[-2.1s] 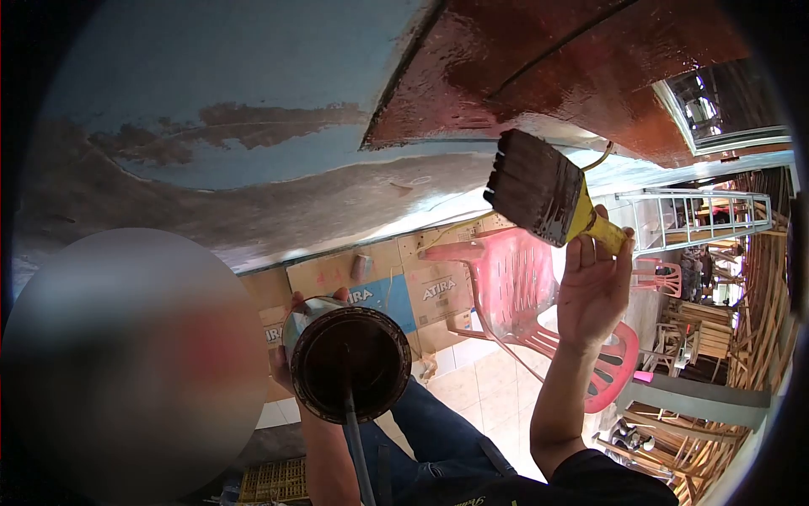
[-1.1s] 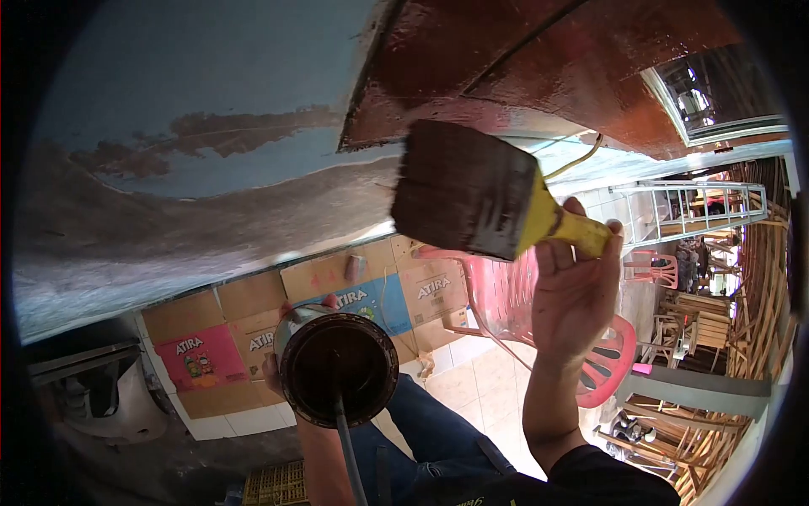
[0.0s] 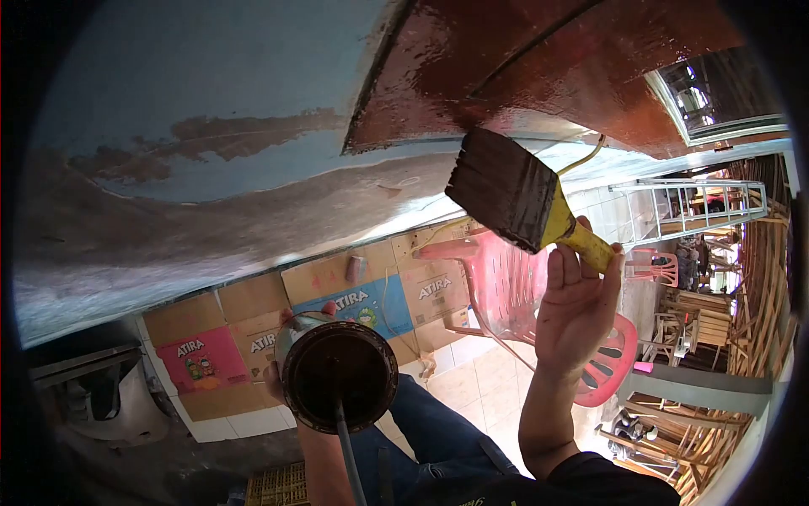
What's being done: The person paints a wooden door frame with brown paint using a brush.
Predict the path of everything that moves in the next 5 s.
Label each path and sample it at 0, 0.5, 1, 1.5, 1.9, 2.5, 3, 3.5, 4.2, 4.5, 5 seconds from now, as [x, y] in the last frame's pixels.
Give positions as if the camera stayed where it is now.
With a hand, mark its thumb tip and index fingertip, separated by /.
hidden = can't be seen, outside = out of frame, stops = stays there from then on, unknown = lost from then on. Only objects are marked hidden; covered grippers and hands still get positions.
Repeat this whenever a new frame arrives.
wide paintbrush with yellow handle: [528, 202] [519, 210] [491, 217] [487, 208] [485, 208] [529, 200] [513, 215] [477, 224] [542, 212] [510, 211] [547, 204]
right hand: [620, 266]/[611, 236] [628, 271]/[619, 242] [635, 277]/[615, 235] [638, 274]/[619, 237] [642, 278]/[620, 239] [659, 274]/[631, 241] [662, 282]/[634, 242] [639, 300]/[620, 249] [648, 300]/[634, 255] [637, 299]/[623, 254] [642, 295]/[630, 263]

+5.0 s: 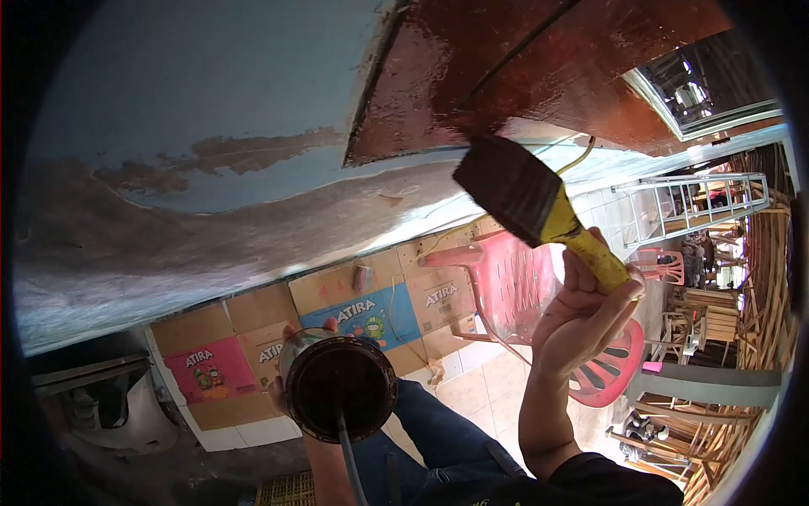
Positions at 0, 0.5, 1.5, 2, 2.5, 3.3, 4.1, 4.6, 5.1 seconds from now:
wide paintbrush with yellow handle: [541, 206] [549, 210] [539, 204] [562, 209] [540, 204] [566, 209] [574, 228] [581, 236] [632, 399]
open can of brown paint with stirring rod: [338, 385] [339, 387] [336, 391] [339, 392] [340, 396] [343, 403] [352, 408] [365, 415] [352, 467]
left hand: [276, 381]/[294, 326] [280, 384]/[293, 328] [275, 376]/[294, 330] [288, 382]/[296, 332] [293, 380]/[303, 328] [304, 373]/[321, 331] [307, 374]/[337, 331] [331, 362]/[377, 333] [317, 448]/[384, 400]
right hand: [637, 289]/[624, 259] [641, 299]/[630, 265] [643, 291]/[629, 260] [653, 301]/[643, 263] [644, 296]/[636, 258] [643, 302]/[639, 267] [646, 313]/[641, 287] [637, 315]/[635, 293] [671, 432]/[663, 415]

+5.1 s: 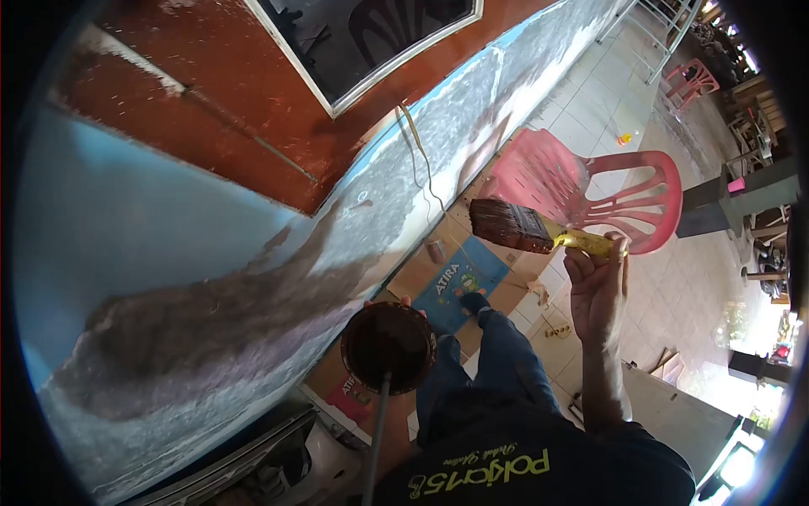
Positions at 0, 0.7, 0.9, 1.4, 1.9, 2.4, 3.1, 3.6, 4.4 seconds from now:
wide paintbrush with yellow handle: [541, 231] [563, 364] [550, 396] [520, 425] [425, 466] [394, 461] [411, 463] [372, 470] [361, 471]
open can of brown paint with stirring rod: [388, 345] [398, 405] [397, 416] [400, 413] [375, 433] [379, 418] [371, 418] stops
left hand: [360, 335]/[393, 302] [337, 408]/[369, 363] [334, 409]/[361, 365] [334, 402]/[358, 359] [310, 418]/[334, 377] [320, 404]/[344, 360] [316, 403]/[340, 356] stops
right hand: [625, 244]/[605, 232] [686, 384]/[655, 359] [679, 416]/[647, 388] [654, 468]/[621, 424] outside/[523, 480] outside/[476, 472] outside/[487, 450] outside/[423, 459] outside/[404, 455]

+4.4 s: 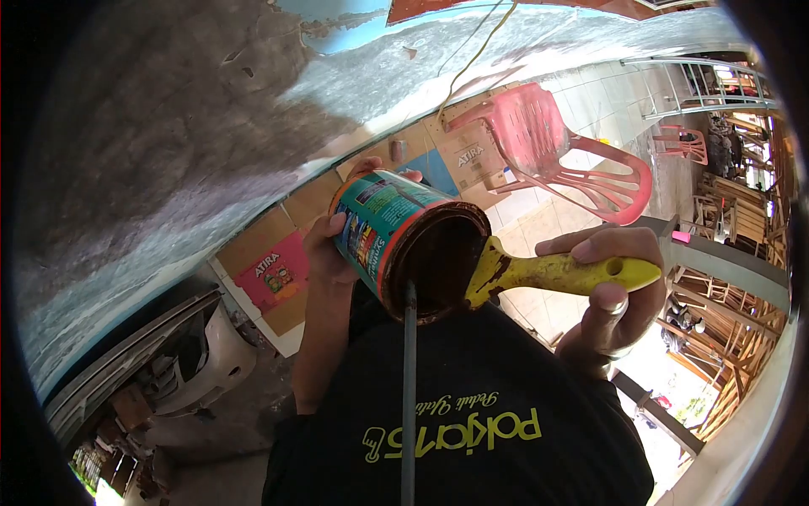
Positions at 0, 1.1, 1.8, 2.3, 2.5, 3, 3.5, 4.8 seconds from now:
wide paintbrush with yellow handle: [521, 273] [527, 162] [510, 120] [513, 115] [509, 113] [519, 112] [523, 95] [509, 106]
open can of brown paint with stirring rod: [410, 245] [443, 152] [438, 132] [445, 121] stops
left hand: [343, 216]/[385, 160] [377, 129]/[406, 105] [401, 113]/[414, 97] [402, 115]/[409, 95] [404, 114]/[411, 94] [402, 113]/[418, 89] [405, 111]/[417, 89] [402, 116]/[408, 95]
right hand: [615, 303]/[592, 239] [596, 147]/[573, 140] [567, 103]/[547, 99] [557, 92]/[539, 88] [555, 90]/[537, 87] [553, 89]/[535, 86] [555, 78]/[537, 72] [548, 85]/[530, 81]

